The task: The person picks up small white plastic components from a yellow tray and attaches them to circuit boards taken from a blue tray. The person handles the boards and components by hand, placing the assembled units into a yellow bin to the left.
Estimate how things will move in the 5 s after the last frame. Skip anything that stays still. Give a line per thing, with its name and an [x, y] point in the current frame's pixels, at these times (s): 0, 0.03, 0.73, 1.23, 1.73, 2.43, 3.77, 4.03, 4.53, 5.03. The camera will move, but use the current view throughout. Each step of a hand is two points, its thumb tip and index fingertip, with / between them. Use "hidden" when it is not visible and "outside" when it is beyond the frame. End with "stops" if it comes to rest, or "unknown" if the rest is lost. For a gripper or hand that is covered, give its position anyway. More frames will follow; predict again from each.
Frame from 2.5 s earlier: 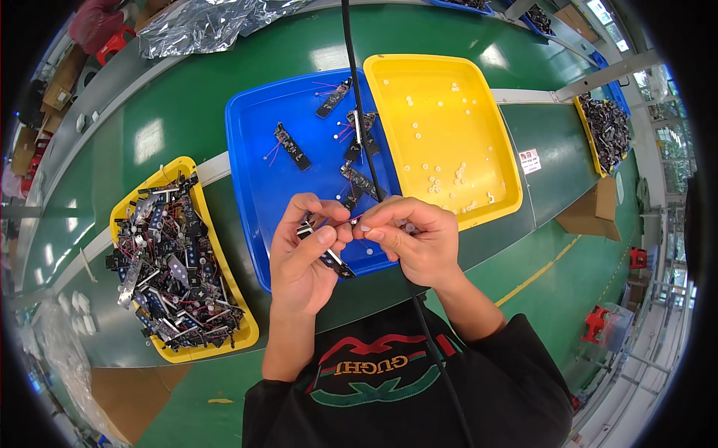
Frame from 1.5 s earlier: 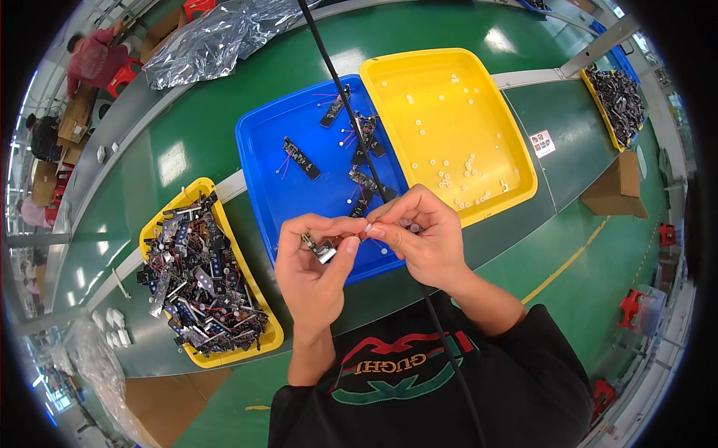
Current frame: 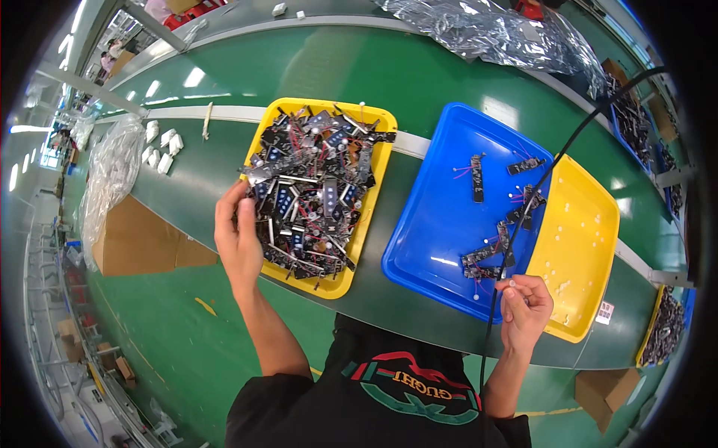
black circuit board with wires: [503, 235] [503, 235] [503, 235] [503, 240] [511, 273] [518, 249] hidden hidden hidden hidden
small white plastic cap: hidden hidden hidden hidden [517, 288] [518, 269] hidden hidden hidden hidden
left hand: [252, 201]/[246, 185] [245, 201]/[243, 182] [457, 263]/[460, 244] [479, 233]/[480, 222] [497, 258]/[506, 242] [511, 268]/[506, 264] [232, 189]/[225, 186] [236, 192]/[232, 185] [391, 257]/[401, 246] [449, 264]/[463, 251]
right hand: [508, 288]/[513, 277] [509, 288]/[515, 277] [525, 289]/[526, 280] [522, 297]/[522, 292] [518, 296]/[526, 288] [519, 278]/[526, 269] [530, 269]/[518, 250] [536, 270]/[532, 279] [558, 285]/[557, 278] [550, 306]/[543, 296]

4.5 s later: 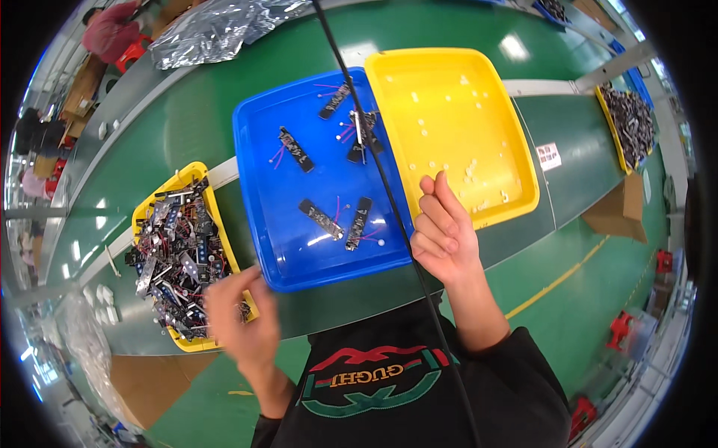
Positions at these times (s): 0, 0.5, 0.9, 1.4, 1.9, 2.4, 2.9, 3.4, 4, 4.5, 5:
black circuit board with wires: [321, 218] [315, 220] [295, 235] [268, 248] [287, 280] [299, 298] [142, 332] hidden hidden hidden hidden
small white plastic cap: hidden hidden hidden [365, 259] [353, 260] [355, 274] hidden hidden hidden hidden hidden
small white plastic cap: hidden hidden hidden hidden hidden hidden hidden hidden hidden [411, 209] [424, 226]
left hand: [250, 285]/[245, 273] [326, 242]/[325, 222] [278, 223]/[290, 215] [313, 245]/[288, 235] [347, 260]/[292, 271] [361, 291]/[308, 287] [158, 302]/[134, 312] [169, 307]/[155, 290] [192, 324]/[159, 306] [345, 256]/[338, 238] [366, 247]/[367, 238]
right hand: [443, 178]/[426, 177] [448, 207]/[424, 207] [412, 224]/[388, 216] [370, 265]/[361, 246] [358, 266]/[361, 252] [360, 278]/[367, 261] [410, 224]/[400, 240] [375, 239]/[353, 212] [383, 209]/[359, 206] [424, 204]/[400, 193] [436, 224]/[420, 216]

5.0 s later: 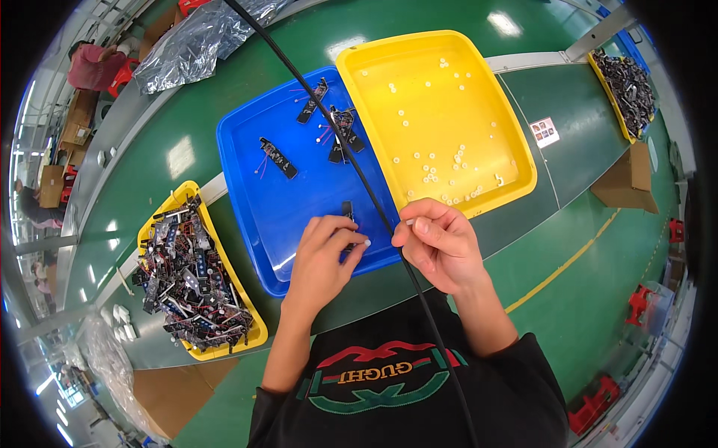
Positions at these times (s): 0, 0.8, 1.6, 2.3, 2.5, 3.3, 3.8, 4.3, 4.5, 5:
black circuit board with wires: [349, 227] [218, 288] hidden hidden hidden hidden hidden hidden hidden hidden
black circuit board with wires: [278, 158] [278, 158] [276, 157] [296, 233] [290, 238] [308, 241] [322, 261] [313, 265] [218, 292] [147, 272]
small white plastic cap: [409, 223] hidden [392, 222] [360, 234] [352, 240] [352, 245] [363, 267] [356, 261] hidden hidden
left hand: [360, 247]/[359, 238] [199, 284]/[188, 278] [278, 158]/[247, 151] [288, 223]/[283, 190] [315, 244]/[291, 219] [335, 253]/[304, 254] [342, 268]/[316, 269] [347, 281]/[298, 264] [250, 286]/[200, 286] [152, 267]/[140, 265]
right hand: [422, 220]/[405, 214] [392, 237]/[383, 229] [402, 216]/[390, 215] [369, 232]/[359, 226] [362, 240]/[352, 231] [363, 245]/[359, 235] [371, 259]/[366, 254] [368, 250]/[379, 250] [375, 220]/[382, 245] [370, 221]/[351, 203]

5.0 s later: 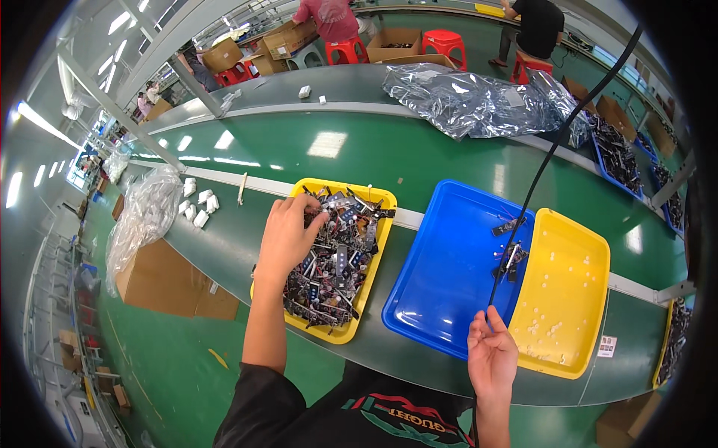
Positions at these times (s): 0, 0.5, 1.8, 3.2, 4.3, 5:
black circuit board with wires: [508, 261] [508, 261] [466, 301] [493, 315] hidden [354, 189]
left hand: [321, 216]/[313, 204] [438, 261]/[440, 245] [462, 285]/[467, 269] [474, 335]/[486, 319] [309, 192]/[311, 191] [355, 210]/[352, 207]
right hand: [494, 328]/[489, 308] [518, 326]/[502, 323] [490, 324]/[488, 314] [485, 325]/[498, 316] [511, 327]/[507, 307] [518, 329]/[503, 320]

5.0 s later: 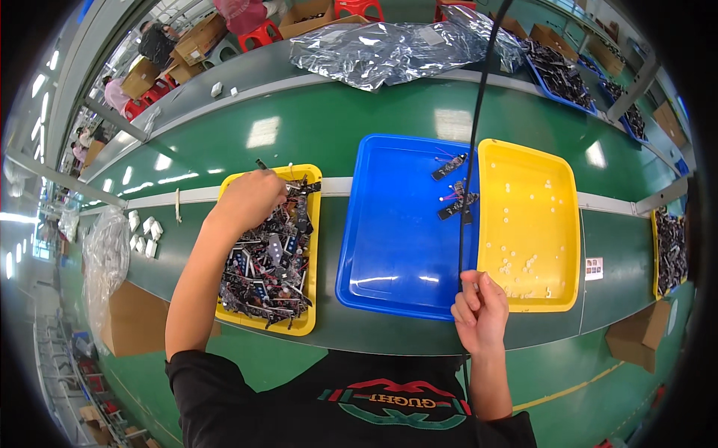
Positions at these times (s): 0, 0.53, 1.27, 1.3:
black circuit board with wires: [269, 176] [300, 174] hidden hidden
black circuit board with wires: [449, 167] [449, 167] [430, 183] [426, 192]
left hand: [276, 197]/[273, 194] [423, 186]/[421, 171] [407, 172]/[407, 173] [405, 174]/[407, 175]
right hand: [484, 275]/[464, 270] [471, 284]/[457, 284] [504, 257]/[506, 254] [503, 257]/[504, 255]

